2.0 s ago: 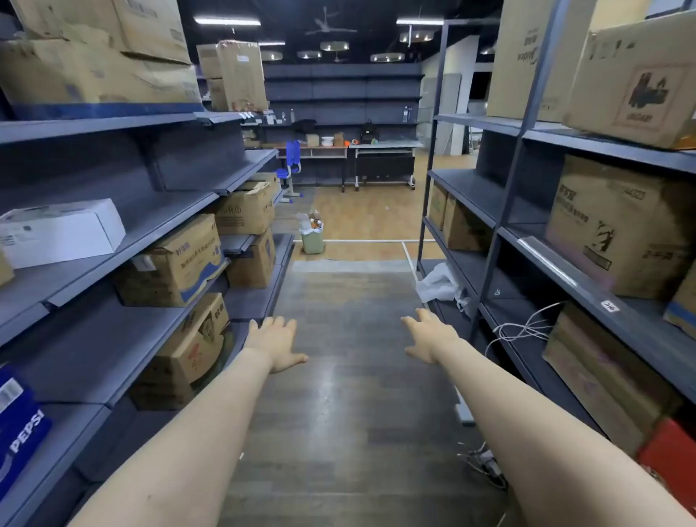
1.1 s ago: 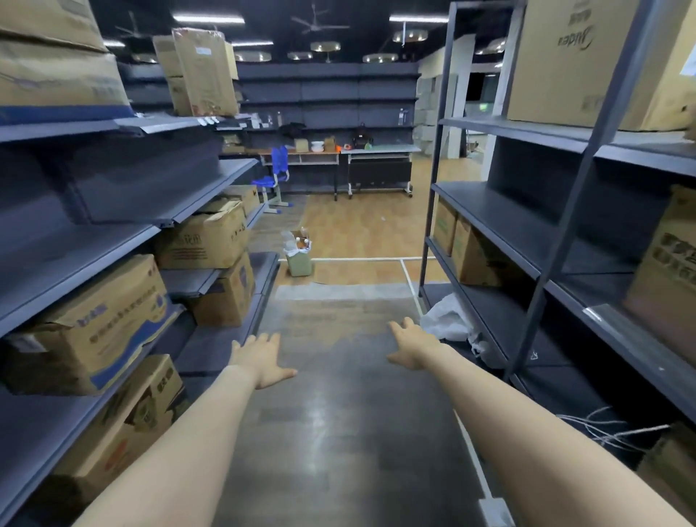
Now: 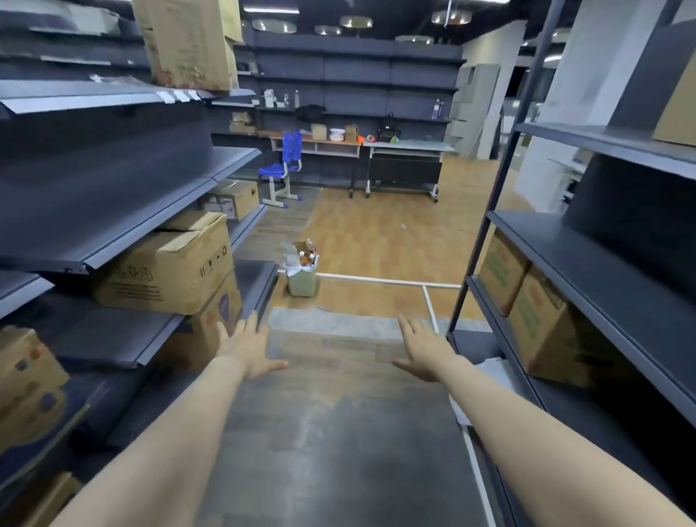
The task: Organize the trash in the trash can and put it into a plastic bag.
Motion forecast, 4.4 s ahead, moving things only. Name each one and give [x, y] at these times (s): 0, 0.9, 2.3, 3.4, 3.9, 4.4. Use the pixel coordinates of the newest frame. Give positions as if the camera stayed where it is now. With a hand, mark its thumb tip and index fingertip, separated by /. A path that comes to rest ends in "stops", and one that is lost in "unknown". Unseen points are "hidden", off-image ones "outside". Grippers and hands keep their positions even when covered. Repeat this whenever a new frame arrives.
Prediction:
left hand: [289, 361]/[267, 318] [318, 235]/[305, 221] [302, 202]/[291, 198] [311, 281]/[308, 276] [308, 275]/[305, 272] [305, 274]/[304, 274]
right hand: [391, 357]/[400, 313] [370, 234]/[375, 223] [327, 202]/[325, 199] [314, 269]/[313, 264] [307, 275]/[309, 272] [314, 262]/[318, 254]

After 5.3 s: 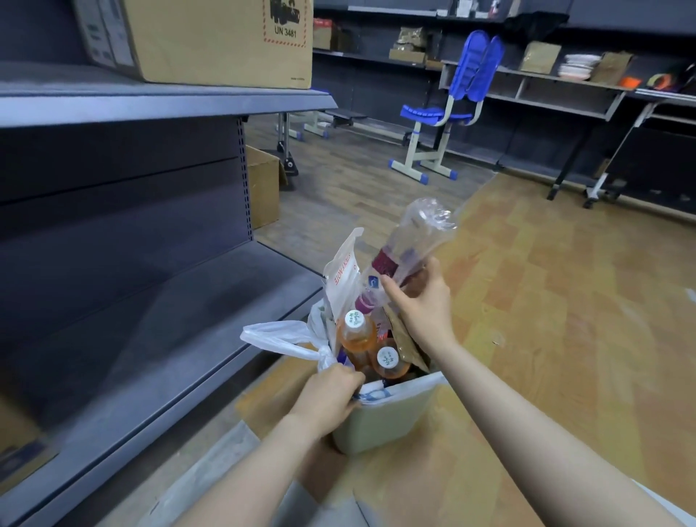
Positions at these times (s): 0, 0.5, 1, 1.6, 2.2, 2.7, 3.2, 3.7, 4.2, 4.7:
white plastic bag with blue print: [321, 350] [321, 350] [321, 350] [321, 350] [321, 350] [321, 350] [401, 392] [422, 379] [413, 371] [405, 386]
clear plastic bottle with purple label: [405, 250] [351, 287] [361, 311] [373, 319] stops
white paper packaging: [341, 277] [341, 277] [341, 277] [384, 283] [364, 302] [363, 298] [365, 297] [367, 297] [371, 296] [364, 297]
brown cardboard piece: [405, 331] [405, 331] [405, 331] [426, 313] [389, 312] [397, 321] [405, 333] [405, 333] [405, 333] hidden
left hand: [355, 391]/[352, 388] [362, 390]/[349, 386] [362, 380]/[356, 337] [360, 305]/[374, 276] [398, 336]/[375, 320] [402, 330]/[397, 319] [402, 332]/[398, 321] [403, 331]/[397, 323] [400, 333]/[395, 327] [407, 335]/[403, 305]
right hand: [382, 279]/[406, 264] [357, 316]/[375, 297] [353, 301]/[347, 288] [435, 290]/[464, 271] [393, 317]/[383, 312] [406, 325]/[403, 349] [449, 344]/[442, 355] [464, 330]/[456, 333] [394, 254]/[391, 269] [345, 299]/[359, 293]

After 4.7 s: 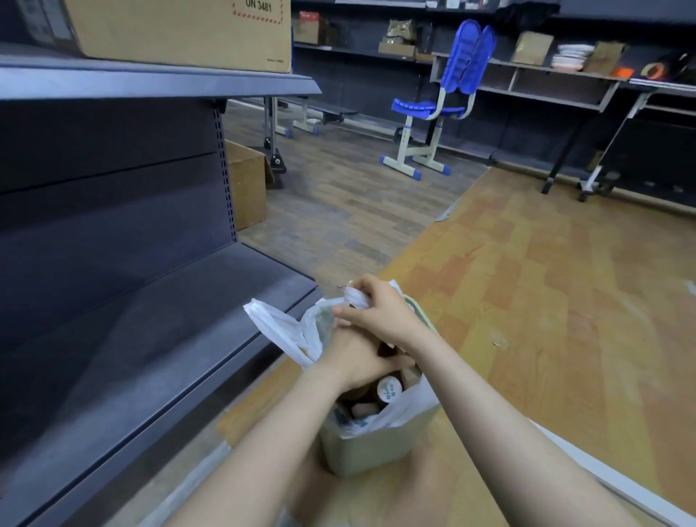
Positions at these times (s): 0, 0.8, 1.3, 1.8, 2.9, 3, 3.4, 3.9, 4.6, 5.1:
pale green trash can: [375, 443] [375, 443] [375, 443] [375, 443] [375, 443] [375, 443] [375, 443] [375, 443] [375, 443] [321, 484]
white plastic bag with blue print: [402, 404] [397, 367] [354, 375] [368, 368] [348, 421] [362, 404] [360, 439] [349, 427] [303, 427] [317, 396]
white paper packaging: [355, 304] [342, 307] [346, 303] [361, 296] [326, 369] [344, 364] [340, 392] [341, 366] [297, 365] [297, 365]
left hand: [404, 349]/[399, 313] [328, 407]/[331, 424] [307, 352]/[287, 325] [288, 281]/[302, 289] unknown
right hand: [333, 309]/[348, 301] [311, 330]/[352, 314] [347, 322]/[358, 317] [368, 314]/[371, 310] [362, 365]/[348, 358] [383, 360]/[368, 352] [379, 398]/[373, 396] [374, 382]/[393, 365] outside/[283, 446] [333, 350]/[349, 359]

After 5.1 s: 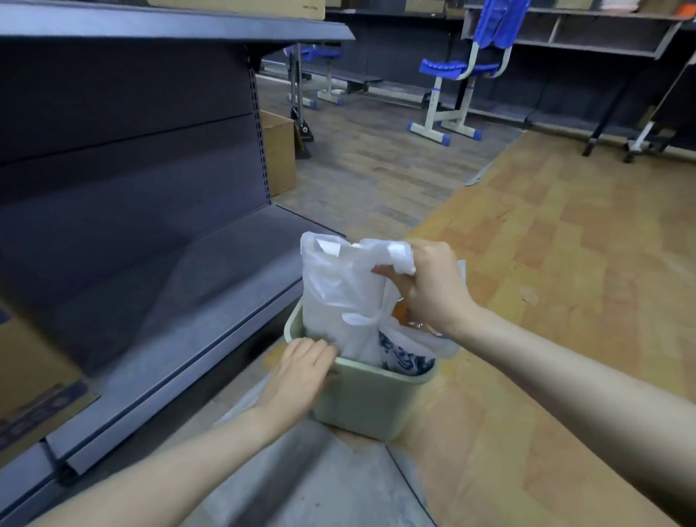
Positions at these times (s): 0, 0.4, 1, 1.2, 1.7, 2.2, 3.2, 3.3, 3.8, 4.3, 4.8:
white plastic bag with blue print: [359, 310] [371, 291] [379, 316] [380, 317] [390, 319] [396, 317] [385, 345] [380, 338] [376, 344] [376, 338] [367, 327]
white paper packaging: [329, 250] [329, 250] [347, 253] [354, 258] [375, 265] [375, 266] [367, 264] [369, 254] [368, 250] [354, 275] [350, 263]
left hand: [333, 372]/[333, 361] [347, 360]/[333, 327] [389, 282]/[365, 277] [395, 293]/[368, 293] [385, 295]/[374, 281] [407, 371]/[385, 347] [383, 346]/[382, 318] [355, 340]/[366, 311] [320, 352]/[334, 315] [324, 282]/[328, 292] [336, 280]/[325, 281]
right hand: [375, 260]/[388, 273] [378, 236]/[395, 250] [371, 255]/[377, 218] [387, 227]/[377, 207] [415, 235]/[427, 214] [398, 335]/[397, 277] [388, 332]/[384, 280] [384, 277]/[390, 256] [341, 299]/[332, 270] [347, 309]/[334, 274] [336, 292]/[326, 273]

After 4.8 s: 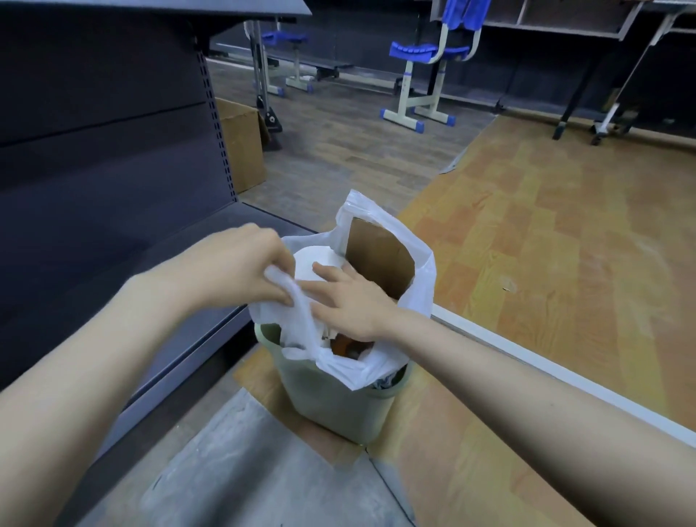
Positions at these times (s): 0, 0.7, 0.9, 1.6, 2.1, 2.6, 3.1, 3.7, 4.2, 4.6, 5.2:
pale green trash can: [335, 400] [335, 400] [335, 400] [335, 400] [335, 400] [335, 400] [335, 400] [357, 381] [382, 392] [391, 392] [388, 402]
white plastic bag with blue print: [337, 348] [348, 335] [339, 350] [320, 333] [311, 335] [279, 353] [277, 374] [344, 305] [376, 323] [389, 307] [392, 294]
white paper packaging: [315, 272] [358, 286] [370, 277] [413, 248] stops
left hand: [298, 296]/[286, 297] [381, 302]/[359, 312] [350, 308]/[346, 309] [265, 268]/[276, 286] [275, 214]/[275, 213] [271, 285]/[292, 222] [278, 318]/[287, 238] [322, 381]/[281, 297] [330, 385]/[320, 379] [347, 386]/[338, 353] [353, 395]/[340, 338]
right hand: [303, 305]/[292, 283] [382, 221]/[384, 233] [320, 289]/[326, 300] [352, 254]/[366, 266] [355, 208]/[350, 219] [250, 266]/[272, 223] [259, 263]/[249, 283] [338, 166]/[346, 201] [373, 197]/[380, 227] [384, 177]/[400, 206] [383, 138]/[397, 165]

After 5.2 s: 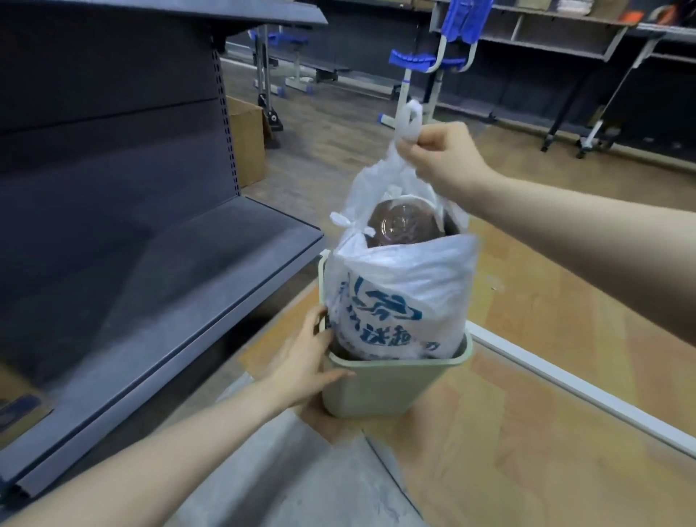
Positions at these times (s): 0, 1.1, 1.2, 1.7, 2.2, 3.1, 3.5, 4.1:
pale green trash can: [389, 378] [424, 360] stops
white plastic bag with blue print: [399, 277] [425, 298] [423, 301] [412, 298] [433, 294] [437, 299] [439, 301] [439, 306]
left hand: [360, 369]/[347, 320] [417, 165]/[429, 194] [432, 176]/[432, 210] [440, 235]/[425, 235] [402, 322]/[397, 309] [410, 242]/[419, 230] [427, 210]/[434, 220] [445, 202]/[462, 199]
right hand: [397, 140]/[408, 164] [437, 153]/[427, 166] [444, 148]/[428, 164] [441, 172]/[432, 178] [441, 163]/[430, 156] [437, 180]/[422, 182] [450, 198]/[449, 188] [466, 190]/[453, 196]

